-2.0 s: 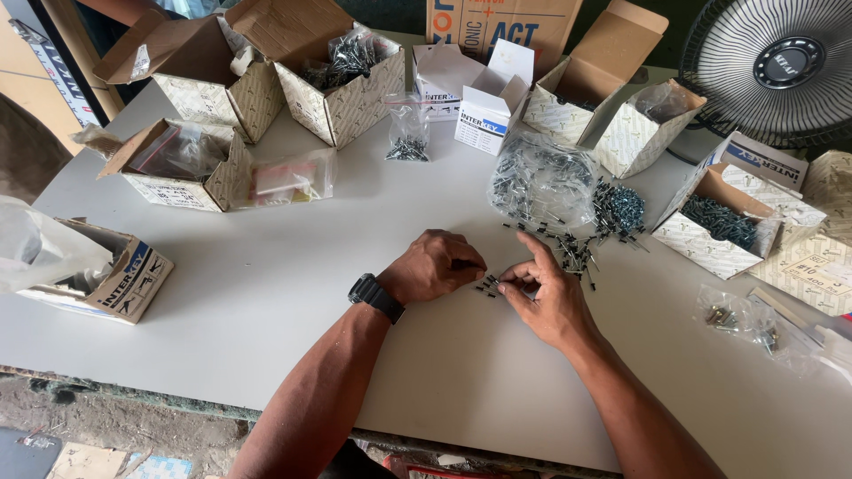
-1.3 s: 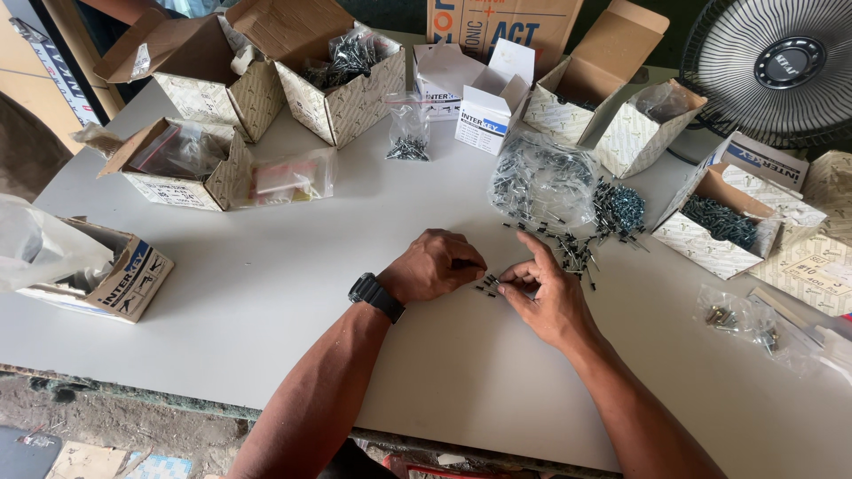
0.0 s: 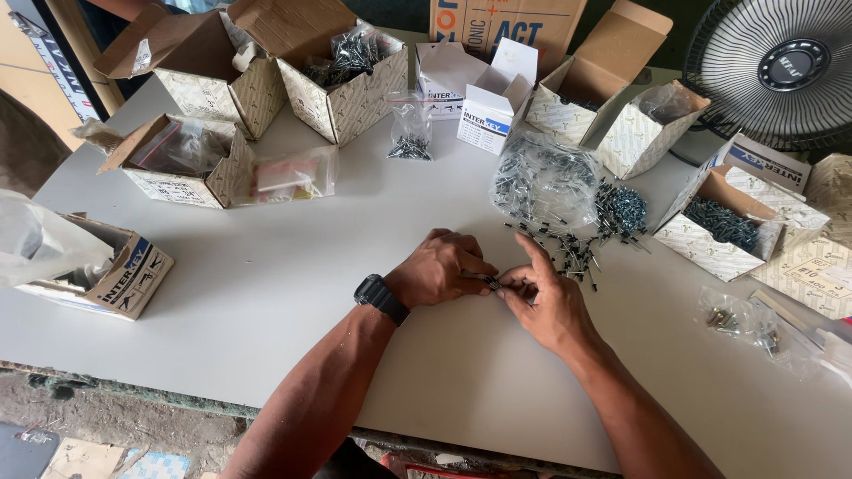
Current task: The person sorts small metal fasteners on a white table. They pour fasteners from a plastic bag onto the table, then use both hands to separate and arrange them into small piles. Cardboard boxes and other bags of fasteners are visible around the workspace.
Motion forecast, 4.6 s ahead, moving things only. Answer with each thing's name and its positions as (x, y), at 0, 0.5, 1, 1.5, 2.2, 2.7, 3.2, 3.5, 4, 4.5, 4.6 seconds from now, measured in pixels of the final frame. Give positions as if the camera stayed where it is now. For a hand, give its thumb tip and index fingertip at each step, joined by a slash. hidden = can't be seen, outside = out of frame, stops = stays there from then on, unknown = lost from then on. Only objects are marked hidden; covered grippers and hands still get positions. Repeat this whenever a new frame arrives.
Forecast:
small bunch of black-headed rivets: (493, 282) (491, 278) (442, 199) (438, 199) hidden hidden hidden hidden hidden hidden hidden
left hand: (491, 291)/(499, 273) (489, 281)/(496, 279) (415, 211)/(417, 188) (418, 213)/(417, 181) (445, 219)/(459, 219) (446, 232)/(460, 225) (475, 262)/(488, 260) (476, 262)/(487, 262) (470, 260)/(485, 257) (461, 245)/(479, 236) (461, 244)/(478, 235)
right hand: (505, 293)/(518, 232) (497, 284)/(498, 255) (447, 204)/(456, 178) (443, 204)/(445, 171) (595, 277)/(591, 254) (558, 295)/(550, 288) (490, 300)/(483, 296) (489, 296)/(485, 294) (595, 371)/(575, 340) (537, 300)/(533, 291) (530, 275)/(533, 259)

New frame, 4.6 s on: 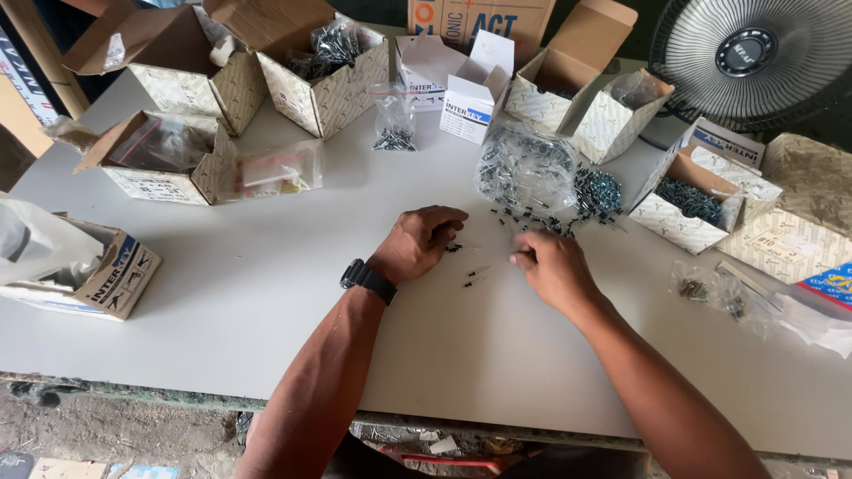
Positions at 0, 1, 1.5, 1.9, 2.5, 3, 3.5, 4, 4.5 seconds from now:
small bunch of black-headed rivets: hidden (475, 276) (471, 273) (471, 271) (470, 274) (471, 278) (458, 260) (442, 253) (433, 228)
left hand: (449, 230)/(465, 221) (442, 234)/(450, 226) (452, 252)/(455, 236) (450, 250)/(454, 235) (436, 229)/(444, 223) (431, 228)/(438, 222) (438, 251)/(443, 239) (440, 248)/(446, 241) (403, 204)/(412, 194)
right hand: (515, 258)/(517, 243) (495, 247)/(490, 241) (480, 262)/(472, 260) (492, 266)/(477, 259) (483, 280)/(476, 266) (481, 279)/(472, 273) (469, 261)/(467, 255) (451, 256)/(450, 249) (442, 229)/(441, 227)

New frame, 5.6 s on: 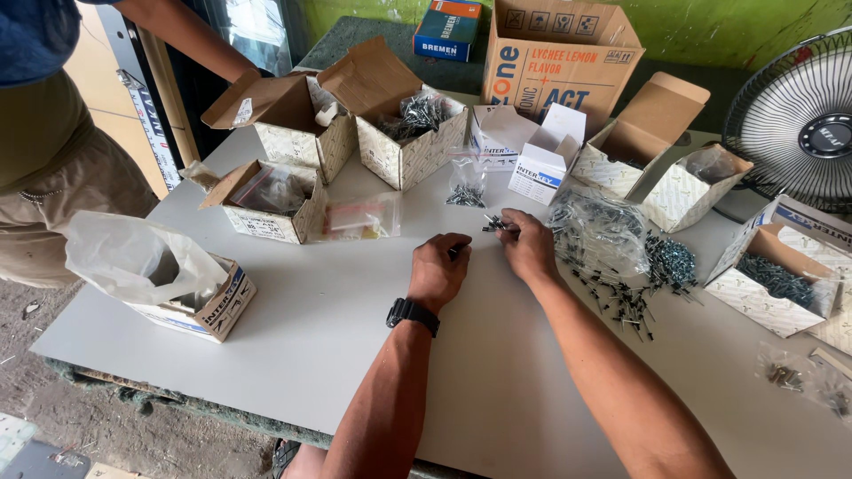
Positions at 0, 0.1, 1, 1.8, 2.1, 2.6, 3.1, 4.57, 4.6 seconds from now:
loose scatter of rivets: (623, 303) (623, 303) (623, 300) (626, 289) (629, 296) (639, 294) (632, 294) (657, 297) (657, 297)
left hand: (464, 248)/(469, 239) (464, 248)/(469, 240) (534, 297)/(537, 291) (582, 329)/(607, 308) (581, 332)/(602, 319) (574, 327)/(596, 295) (577, 325)/(590, 295) (571, 329)/(596, 298) (571, 329)/(598, 298)
right hand: (498, 233)/(503, 213) (505, 229)/(506, 212) (597, 346)/(634, 301) (584, 340)/(621, 294) (593, 338)/(627, 292) (594, 341)/(602, 302) (596, 344)/(605, 307) (602, 334)/(593, 316) (601, 335)/(592, 320)

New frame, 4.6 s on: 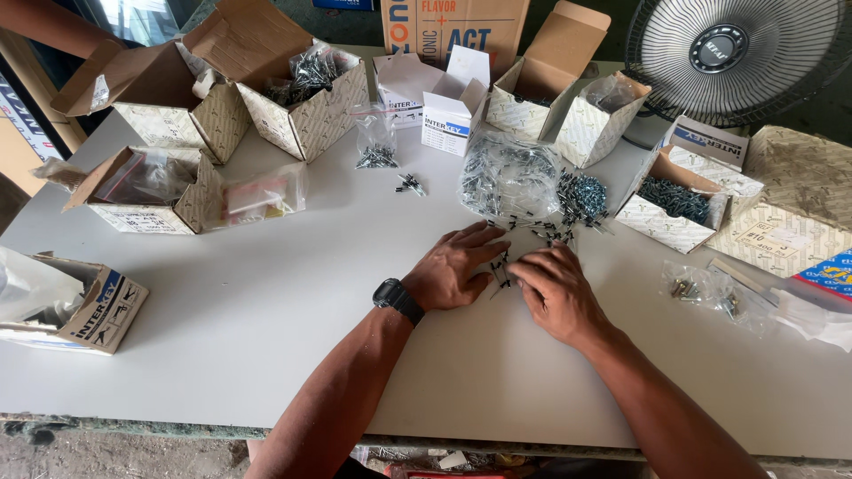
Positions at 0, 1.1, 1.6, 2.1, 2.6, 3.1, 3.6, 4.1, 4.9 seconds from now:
larger bunch of black-headed rivets: (501, 271) (499, 272) (493, 267) (492, 277) (493, 281) (490, 282) (488, 283) (473, 269) (453, 268)
left hand: (487, 278)/(510, 244) (485, 277)/(512, 248) (486, 277)/(508, 246) (486, 276)/(507, 252) (486, 277)/(507, 255) (475, 281)/(501, 256) (485, 291)/(497, 281) (476, 282)/(486, 263) (469, 277)/(483, 260)
right hand: (520, 279)/(509, 267) (538, 267)/(539, 258) (514, 294)/(519, 292) (519, 267)/(523, 268) (513, 271)/(512, 269) (518, 282)/(510, 277) (507, 291)/(501, 284) (482, 275)/(479, 271) (520, 236)/(513, 224)

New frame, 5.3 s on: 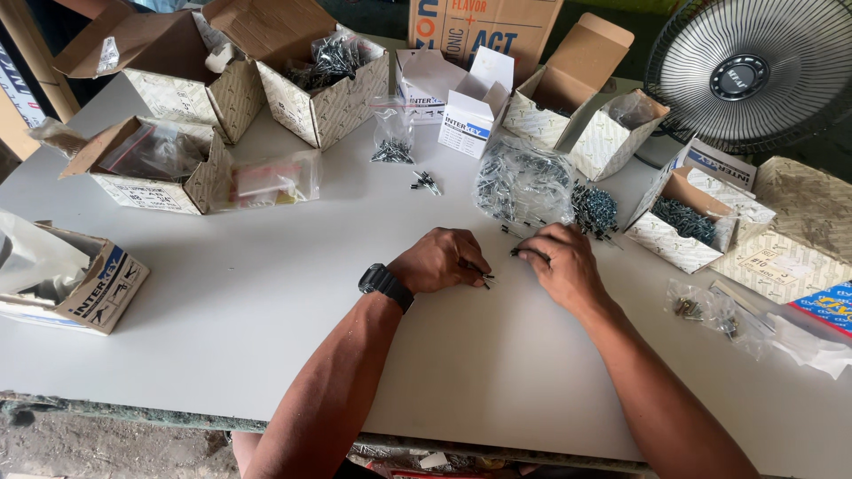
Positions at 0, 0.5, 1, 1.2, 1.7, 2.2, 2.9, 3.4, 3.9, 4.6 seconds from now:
larger bunch of black-headed rivets: (481, 274) (480, 274) (479, 275) (479, 275) (479, 266) (481, 269) (461, 274) (452, 268) (427, 265) (427, 263)
left hand: (483, 282)/(495, 271) (482, 283)/(492, 270) (481, 282)/(490, 257) (481, 281)/(488, 248) (481, 281)/(489, 258) (483, 282)/(489, 266) (403, 183)/(405, 190) (398, 182)/(403, 193) (389, 225)/(395, 222) (416, 270)/(413, 266)
right hand: (522, 251)/(520, 247) (518, 251)/(516, 232) (510, 250)/(510, 241) (503, 266)/(501, 259) (498, 274)/(493, 261) (487, 281)/(485, 271) (481, 277)/(468, 264) (460, 281)/(456, 260) (432, 273)/(432, 256) (436, 281)/(432, 259)

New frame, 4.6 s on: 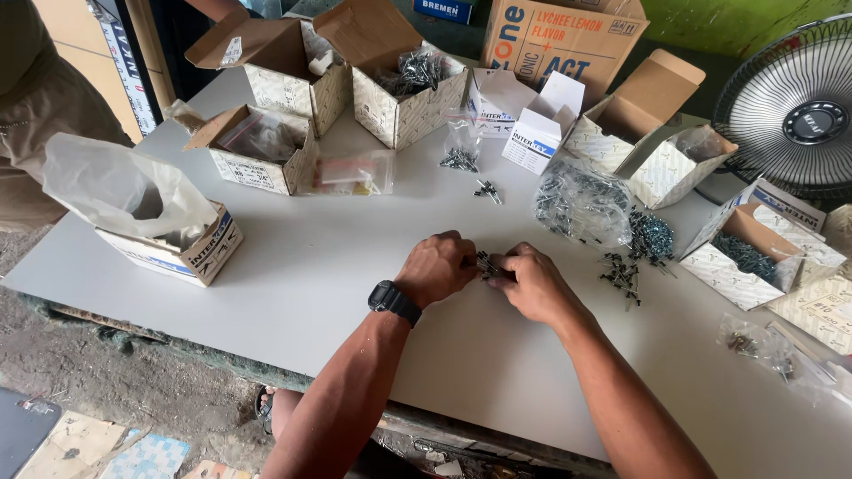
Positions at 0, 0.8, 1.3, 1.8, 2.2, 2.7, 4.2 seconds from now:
larger bunch of black-headed rivets: (487, 263) (458, 218) (454, 203) (456, 204) (457, 203) (466, 204) (466, 204)
left hand: (474, 270)/(471, 265) (422, 222)/(422, 211) (424, 222)/(424, 212) (425, 224)/(425, 214) (425, 225)/(426, 214) (446, 233)/(447, 225) (562, 300)/(587, 276)
right hand: (492, 283)/(489, 262) (459, 229)/(460, 216) (456, 213)/(459, 199) (467, 227)/(476, 206) (465, 225)/(470, 203) (480, 242)/(484, 222) (580, 311)/(611, 266)

